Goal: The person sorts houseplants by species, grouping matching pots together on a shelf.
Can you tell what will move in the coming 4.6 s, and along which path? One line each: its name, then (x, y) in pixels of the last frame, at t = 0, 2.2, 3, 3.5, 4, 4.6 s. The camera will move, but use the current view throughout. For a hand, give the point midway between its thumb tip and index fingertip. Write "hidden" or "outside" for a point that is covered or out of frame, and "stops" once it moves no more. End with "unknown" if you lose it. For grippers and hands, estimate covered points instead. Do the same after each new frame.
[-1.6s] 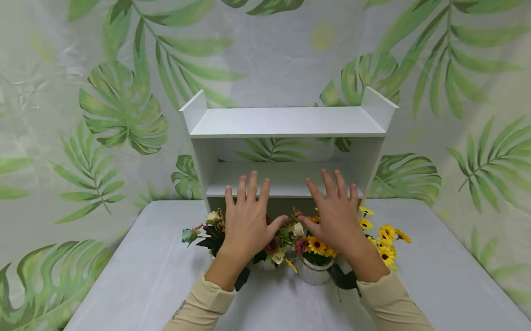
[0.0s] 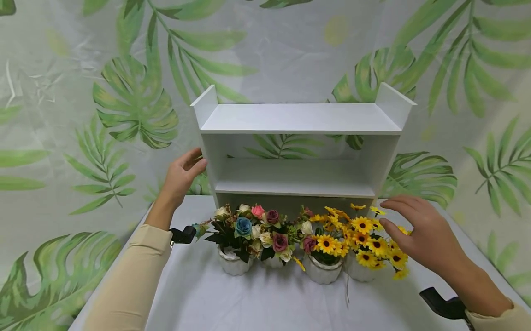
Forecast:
yellow sunflowers in wide white pot: (369, 252) (368, 250) (371, 247) (394, 224) (394, 199) (394, 148)
right hand: (382, 215) (358, 246) (365, 240) (389, 220) unknown

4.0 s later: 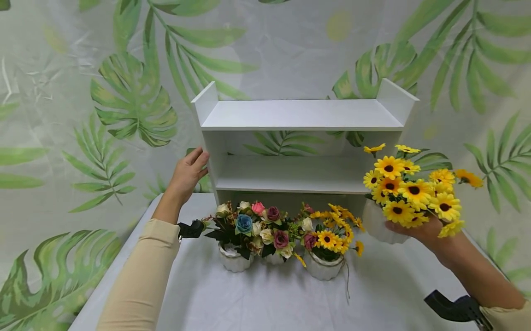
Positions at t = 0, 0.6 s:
yellow sunflowers in wide white pot: (395, 196) (393, 153)

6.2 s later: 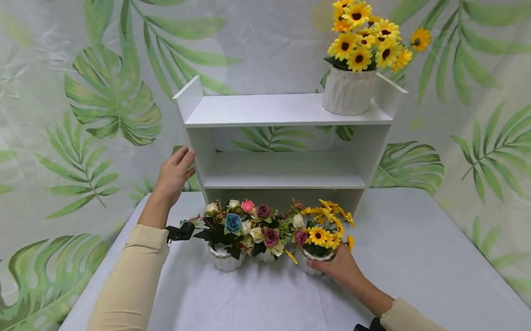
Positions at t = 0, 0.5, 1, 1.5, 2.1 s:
yellow sunflowers in twine-tied white pot: (319, 244) (330, 237) (341, 221) (338, 189) (311, 137)
right hand: (316, 242) (327, 238) (336, 222) (332, 195) (311, 148)

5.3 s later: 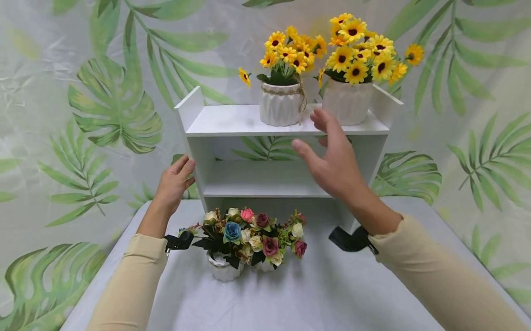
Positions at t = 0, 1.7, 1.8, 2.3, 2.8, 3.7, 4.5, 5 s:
mauve and cream roses in white pot: (268, 245) (268, 245) (268, 245) (269, 244) (269, 244) (305, 240) (327, 204) (331, 169)
right hand: (306, 125) (272, 250) (272, 250) (271, 249) (272, 250) (303, 236) (326, 201) (332, 166)

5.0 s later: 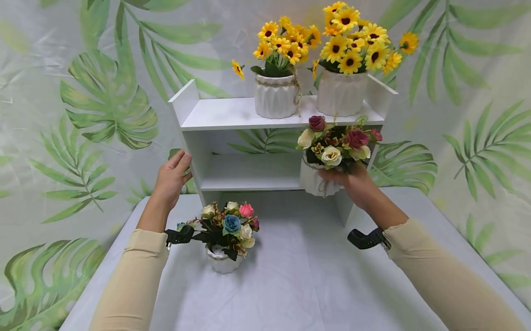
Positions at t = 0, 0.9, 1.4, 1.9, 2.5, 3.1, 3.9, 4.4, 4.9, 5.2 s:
mauve and cream roses in white pot: (327, 161) (328, 150) stops
right hand: (328, 158) (328, 146) (328, 148) (337, 162) (295, 233) (252, 257) (231, 243) (223, 243) stops

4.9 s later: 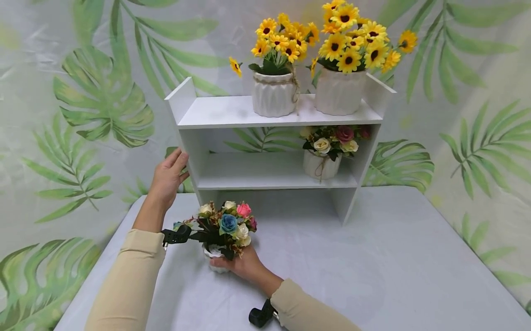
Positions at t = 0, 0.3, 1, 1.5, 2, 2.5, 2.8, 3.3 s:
blue, pink and cream roses in white pot: (222, 239) (222, 239) (255, 214) (261, 177) (260, 153) (260, 151) (265, 148) hidden
right hand: (220, 242) (222, 242) (254, 219) (261, 186) (261, 157) (264, 152) (272, 148) unknown

